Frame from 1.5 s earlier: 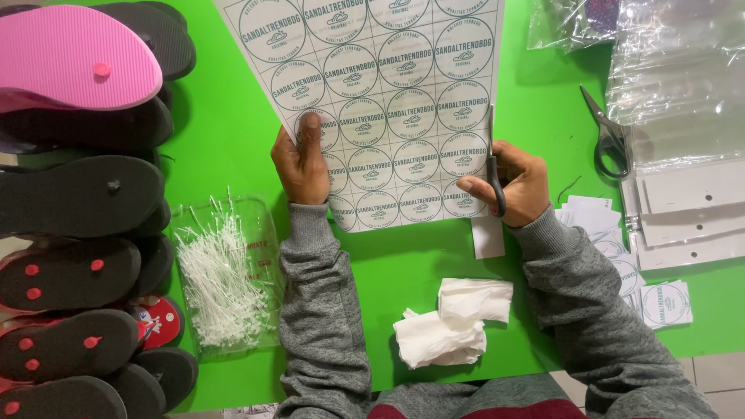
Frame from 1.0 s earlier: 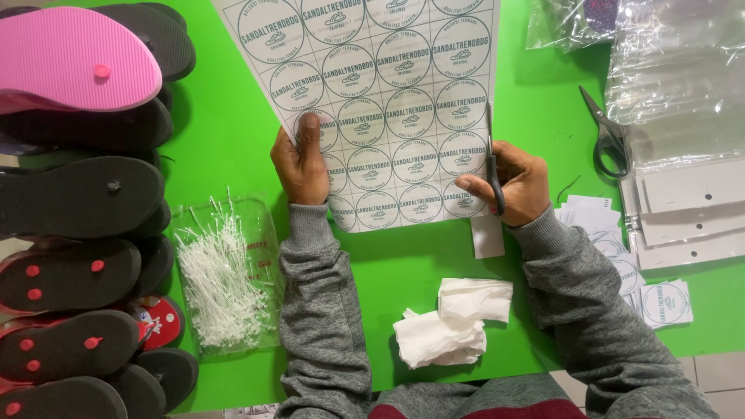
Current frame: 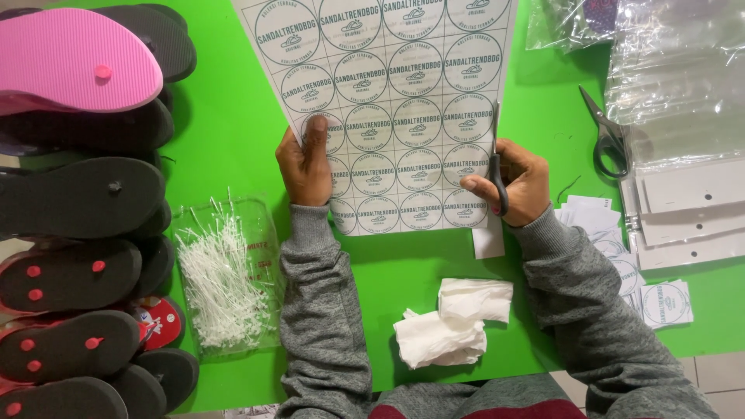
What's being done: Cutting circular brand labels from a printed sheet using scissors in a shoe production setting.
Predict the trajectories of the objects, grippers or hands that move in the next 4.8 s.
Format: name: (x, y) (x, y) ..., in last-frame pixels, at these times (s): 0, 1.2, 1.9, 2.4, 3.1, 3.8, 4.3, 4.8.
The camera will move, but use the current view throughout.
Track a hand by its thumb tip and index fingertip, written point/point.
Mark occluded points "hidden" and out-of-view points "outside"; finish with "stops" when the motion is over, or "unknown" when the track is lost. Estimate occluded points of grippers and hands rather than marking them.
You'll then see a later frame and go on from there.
printed sheet of circular labels: (390, 107) (393, 108) (397, 111) (400, 111) (398, 112) (381, 106) (343, 98) (348, 98)
scissors with black and pink handles: (496, 166) (497, 166) (498, 165) (502, 166) (500, 164) (493, 166) (492, 182) (489, 193)
wide white paper strip: (488, 236) (488, 236) (488, 236) (488, 236) (488, 236) (488, 236) (530, 172) (541, 171)
left hand: (320, 123)/(327, 149) (325, 122)/(328, 148) (327, 123)/(329, 150) (330, 123)/(329, 151) (331, 119)/(330, 148) (323, 116)/(325, 134) (285, 118)/(292, 121) (290, 114)/(291, 151)
right hand: (469, 180)/(479, 156) (467, 179)/(479, 153) (466, 178)/(476, 152) (466, 176)/(478, 151) (466, 173)/(480, 154) (458, 180)/(472, 153) (477, 207)/(504, 143) (485, 224)/(487, 147)

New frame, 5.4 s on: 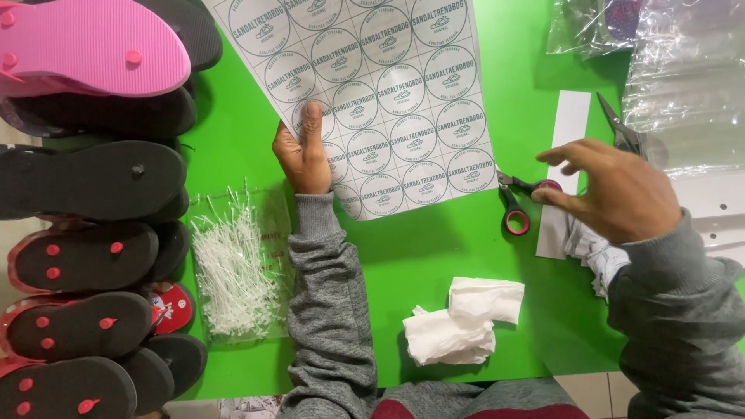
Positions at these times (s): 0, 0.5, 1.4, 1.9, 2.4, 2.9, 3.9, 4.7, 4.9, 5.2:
printed sheet of circular labels: (372, 93) (372, 91) (371, 92) (375, 94) (378, 95) (390, 100) (423, 132) stops
all-black scissors: (622, 130) (622, 139) (588, 143) (587, 153) (615, 141) (516, 164) (528, 161) stops
left hand: (315, 106)/(315, 136) (315, 107)/(321, 121) (315, 108)/(312, 143) (318, 109)/(316, 143) (318, 109)/(315, 144) (328, 110)/(333, 119) (364, 140)/(364, 159) (366, 142)/(361, 169) stops
right hand: (541, 197)/(548, 158) (628, 183)/(636, 138) (593, 186)/(615, 151) (596, 177)/(598, 133) (590, 162)/(602, 122) (491, 180)/(502, 149) (500, 171)/(512, 153) (503, 167)/(513, 156) (502, 166)/(510, 156) (497, 175)/(507, 156)

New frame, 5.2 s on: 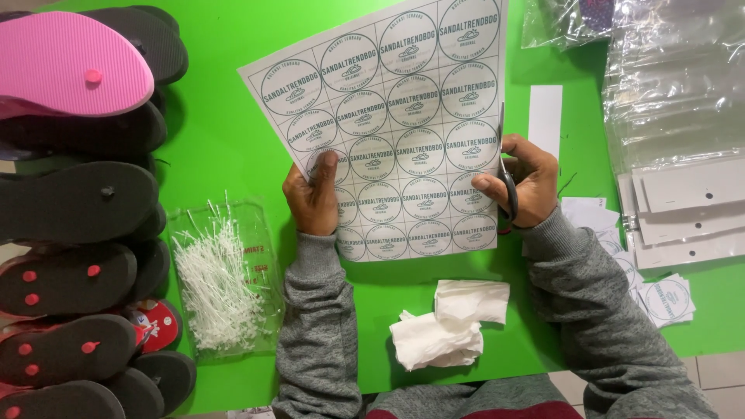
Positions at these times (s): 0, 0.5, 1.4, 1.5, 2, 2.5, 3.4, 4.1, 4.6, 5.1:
printed sheet of circular labels: (395, 135) (395, 136) (399, 140) (399, 141) (399, 144) (402, 147) stops
left hand: (333, 152)/(333, 175) (335, 156)/(334, 177) (338, 157)/(336, 180) (340, 159)/(336, 183) (340, 156)/(337, 181) (344, 161)/(339, 184) (351, 161)/(343, 176) (361, 181)/(353, 176) (327, 177)/(334, 183) (324, 164)/(334, 180)

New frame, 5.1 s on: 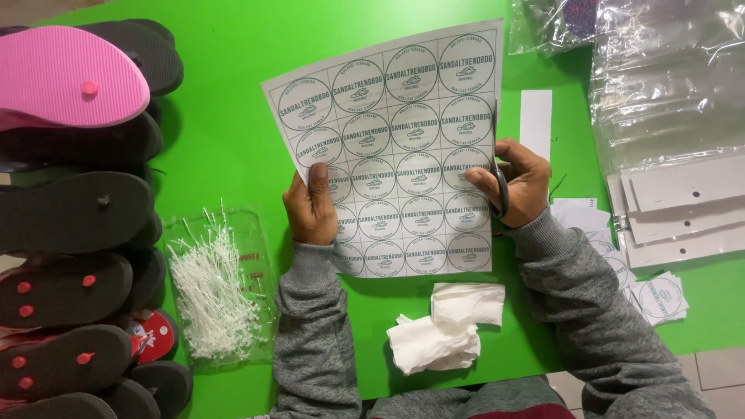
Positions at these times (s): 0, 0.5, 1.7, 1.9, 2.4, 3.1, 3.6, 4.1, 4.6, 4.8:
printed sheet of circular labels: (393, 156) (395, 161) (399, 167) (399, 166) (399, 165) (403, 174) (401, 172) (404, 180) stops
right hand: (467, 170)/(477, 156) (474, 170)/(484, 158) (474, 168)/(486, 157) (477, 166)/(487, 159) (479, 166)/(490, 161) (484, 165)/(493, 157) stops

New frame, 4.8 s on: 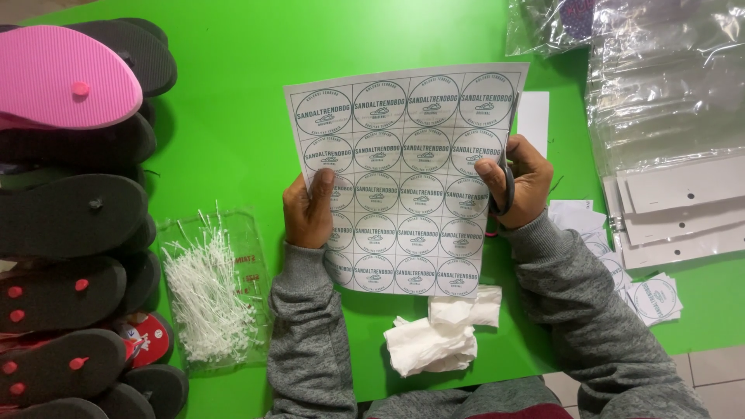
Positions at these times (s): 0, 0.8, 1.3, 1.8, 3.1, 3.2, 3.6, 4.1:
printed sheet of circular labels: (402, 179) (406, 187) (406, 186) (410, 193) (410, 197) (410, 197) (408, 193) (405, 191)
all-black scissors: (506, 159) (513, 157) (511, 156) (519, 153) (523, 152) (523, 153) (521, 149) (518, 149)
left hand: (328, 172)/(328, 200) (332, 173)/(333, 198) (332, 174)/(333, 198) (341, 179)/(334, 202) stops
right hand: (482, 162)/(492, 158) (485, 159)/(495, 153) (483, 156)/(494, 153) (489, 156)/(499, 150) (496, 155)/(504, 148) (496, 155)/(504, 148) (493, 151)/(502, 151) (481, 149)/(498, 147)

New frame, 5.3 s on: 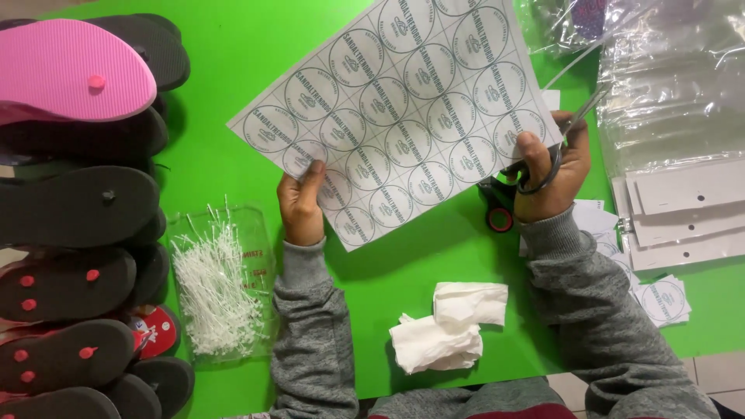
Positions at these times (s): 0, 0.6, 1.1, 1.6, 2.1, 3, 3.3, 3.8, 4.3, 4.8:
printed sheet of circular labels: (402, 111) (395, 100) (315, 109) (270, 118) (238, 117) (265, 109) stops
all-black scissors: (558, 147) (545, 150) (509, 160) (478, 182) (445, 206) (455, 201) stops
left hand: (319, 173)/(320, 163) (376, 198)/(405, 190) (372, 172)/(401, 157) (360, 166)/(378, 153) (344, 170)/(355, 162) (344, 170)/(354, 165) (344, 169)/(363, 174) (345, 170)/(366, 184) stops
right hand: (520, 136)/(549, 122) (513, 137)/(534, 133) (472, 162)/(495, 147) (444, 196)/(458, 173) (419, 223)/(431, 205) (426, 211)/(436, 196) stops

